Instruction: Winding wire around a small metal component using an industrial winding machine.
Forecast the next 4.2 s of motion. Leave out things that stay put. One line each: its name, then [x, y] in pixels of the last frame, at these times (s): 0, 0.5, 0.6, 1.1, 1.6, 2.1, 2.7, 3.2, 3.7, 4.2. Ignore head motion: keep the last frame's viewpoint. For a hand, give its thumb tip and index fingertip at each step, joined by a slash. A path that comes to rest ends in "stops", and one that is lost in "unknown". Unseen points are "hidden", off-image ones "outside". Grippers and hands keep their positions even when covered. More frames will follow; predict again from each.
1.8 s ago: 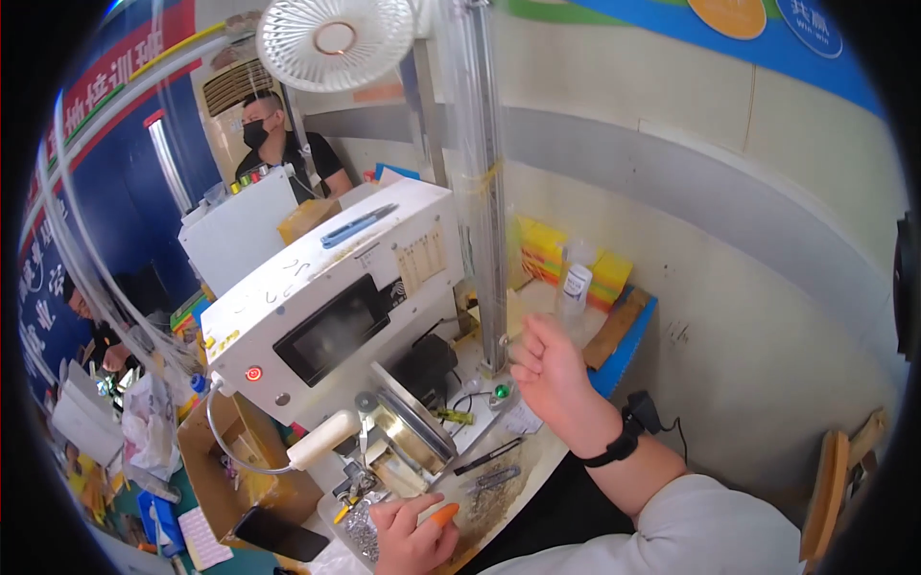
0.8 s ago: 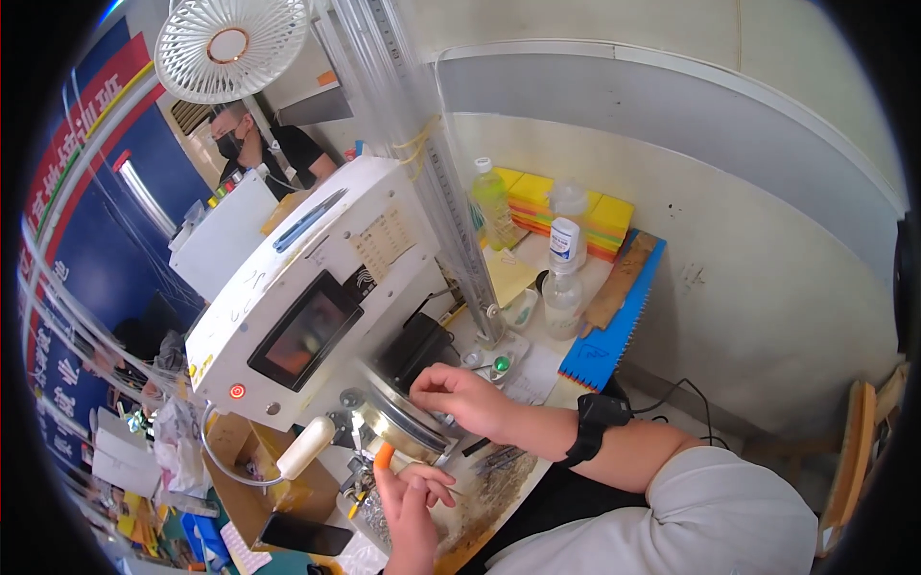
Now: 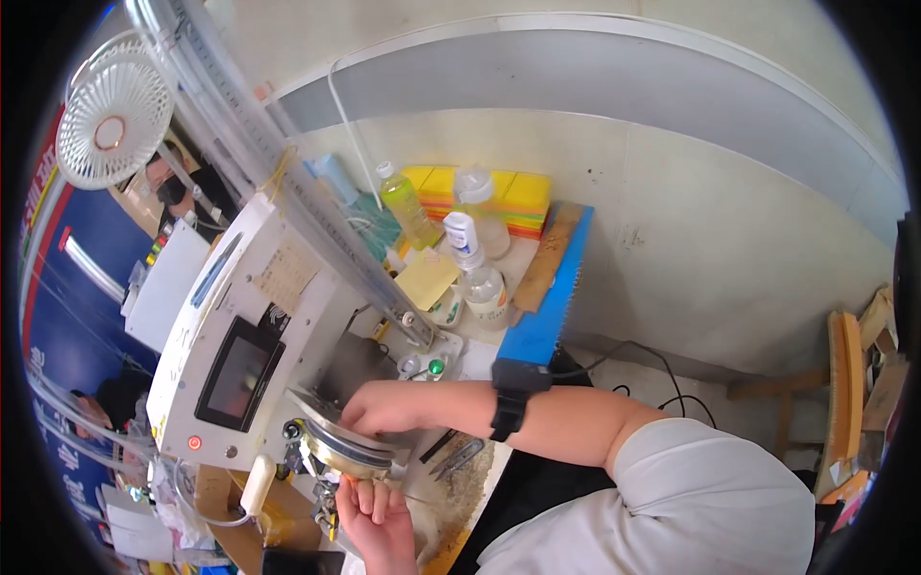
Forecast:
thin clear line: [343, 425] [438, 460] [433, 467] [410, 498] [389, 525] [391, 528] [387, 523] [375, 527] [345, 496] [332, 488]
small metal hook: hidden hidden hidden hidden [381, 535] [384, 534] [387, 526] [368, 532] [345, 514] [320, 488]
left hand: [339, 477]/[351, 489] [443, 546]/[436, 548] [442, 554]/[434, 560] [395, 538]/[386, 536] [385, 538]/[377, 542] [391, 535]/[382, 535] [393, 537]/[380, 531] [381, 545]/[370, 548] [354, 518]/[339, 517] [327, 495]/[314, 495]
right hand: [356, 447]/[353, 449] [439, 463]/[440, 457] [444, 488]/[443, 484] [430, 574]/[419, 572] [398, 532]/[382, 517] [397, 529]/[391, 525] [394, 520]/[388, 519] [384, 527]/[373, 515] [354, 512]/[348, 506] [336, 493]/[336, 491]

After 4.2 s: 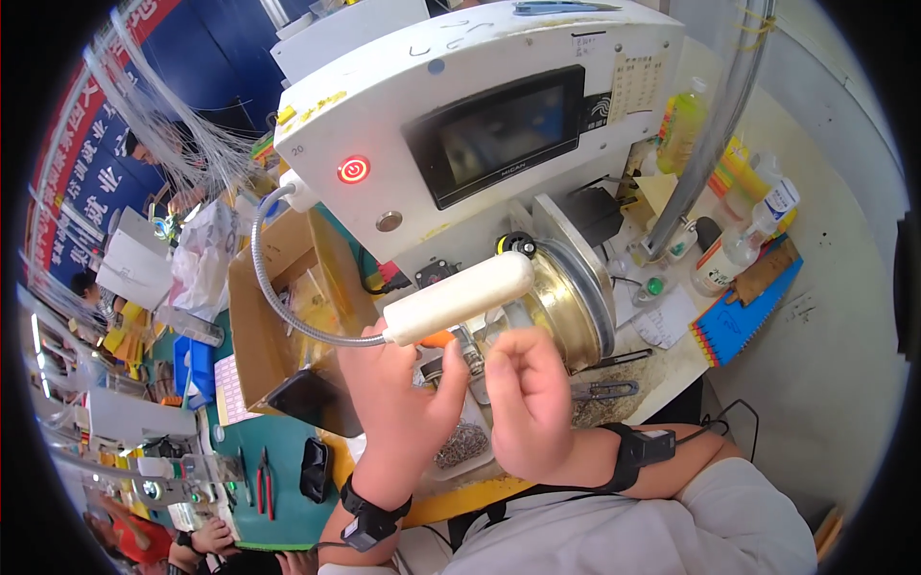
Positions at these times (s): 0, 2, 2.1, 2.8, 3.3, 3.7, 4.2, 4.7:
small metal hook: [458, 341] hidden hidden [480, 355] [480, 355] [480, 355] [480, 355] hidden
left hand: [450, 353]/[436, 345] [506, 431]/[468, 387] [526, 431]/[487, 382] [429, 395]/[428, 387] [434, 393]/[429, 387] [433, 391]/[427, 392] [419, 397]/[407, 368] [454, 355]/[458, 322]
right hand: [491, 362]/[492, 360] [684, 434]/[696, 425] [708, 444]/[723, 425] [615, 286]/[615, 269] [615, 280]/[614, 266] [620, 283]/[621, 268] [533, 485]/[528, 470] [490, 359]/[477, 346]

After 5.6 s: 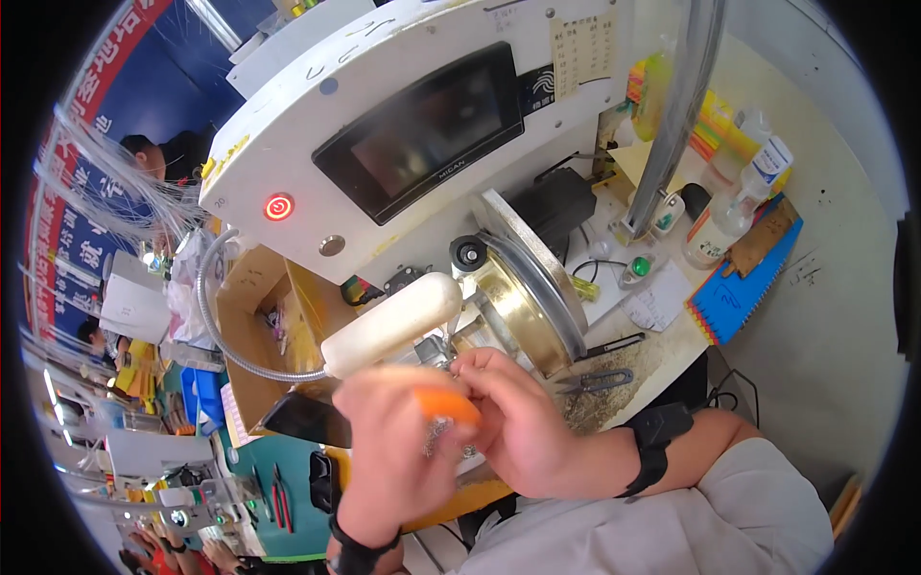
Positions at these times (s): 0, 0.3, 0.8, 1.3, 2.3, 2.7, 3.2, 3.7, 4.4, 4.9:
thin clear line: [453, 352] [453, 349] [456, 356] [461, 345] hidden hidden [464, 338] [464, 331] [456, 331] [446, 336]
left hand: [459, 409]/[457, 394] [479, 453]/[480, 442] [433, 341]/[425, 307] [449, 346]/[442, 315] [501, 447]/[502, 441] [506, 445]/[505, 434] [510, 454]/[507, 440] [459, 389]/[451, 350] [443, 394]/[444, 353] [430, 394]/[389, 362]
right hand: [469, 362]/[457, 368] [466, 365]/[459, 374] [470, 364]/[469, 364] [448, 335]/[436, 324] [521, 455]/[523, 462] [482, 367]/[472, 362] [467, 349]/[468, 359] [462, 353]/[462, 356] [454, 354]/[456, 359] [446, 360]/[447, 363]

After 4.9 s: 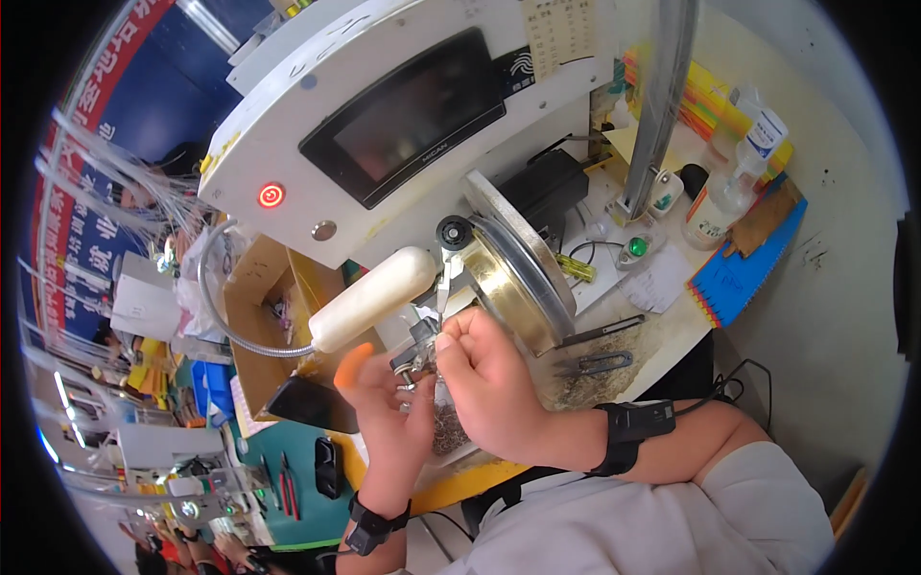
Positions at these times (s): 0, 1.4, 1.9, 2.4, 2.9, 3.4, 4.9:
wooden cotton swab: [481, 363] [481, 363] [528, 373] [482, 372] hidden hidden hidden
left hand: [428, 379]/[387, 347] [491, 403]/[488, 395] [491, 411]/[491, 398] [492, 411]/[487, 403] [495, 422]/[485, 418] [478, 433]/[457, 431] [432, 383]/[385, 347]
right hand: [440, 343]/[441, 346] [520, 400]/[509, 370] [567, 401]/[544, 391] [516, 446]/[510, 394] [465, 357]/[459, 342] [449, 342]/[449, 343] [442, 345]/[442, 348]

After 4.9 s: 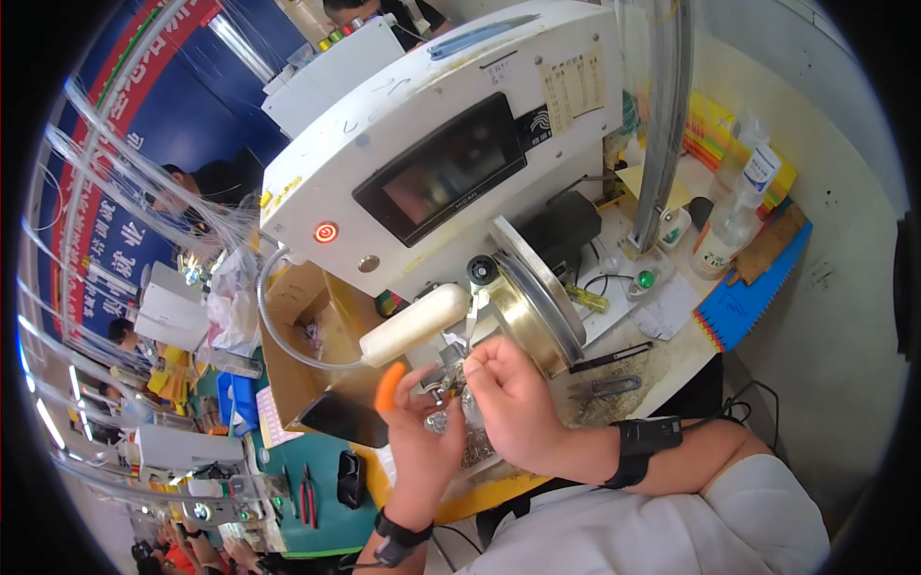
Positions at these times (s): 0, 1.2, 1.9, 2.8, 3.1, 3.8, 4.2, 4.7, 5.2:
wooden cotton swab: hidden [512, 381] [545, 403] [525, 387] stops
left hand: [458, 399]/[416, 365] [511, 435]/[513, 425] [511, 414]/[510, 406] [508, 418]/[505, 413] [508, 418]/[505, 414] [501, 418]/[500, 413] [497, 419]/[493, 418] [399, 386]/[394, 358] [420, 395]/[414, 380]
right hand: [469, 364]/[469, 367] [527, 449]/[530, 418] [602, 453]/[602, 440] [556, 441]/[548, 393] [656, 334]/[653, 282] [645, 337]/[657, 276] [644, 338]/[652, 278] [643, 342]/[648, 289] [633, 363]/[635, 328]

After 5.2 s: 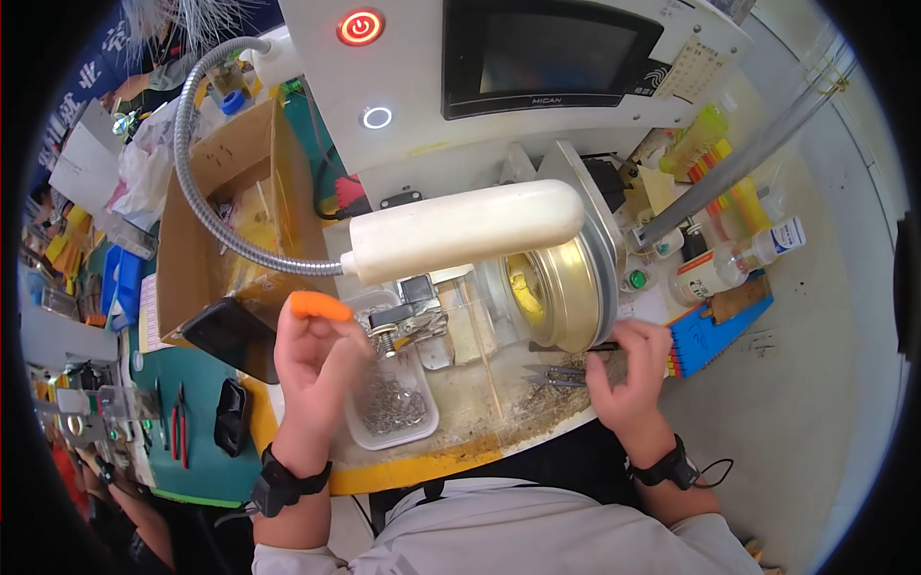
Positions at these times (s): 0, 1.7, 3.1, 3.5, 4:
gray thread snips: [558, 375] [579, 377] hidden hidden [492, 375]
right hand: [591, 360]/[608, 325] [564, 377]/[572, 356] [566, 376]/[567, 361] [572, 375]/[572, 363] [481, 381]/[508, 357]

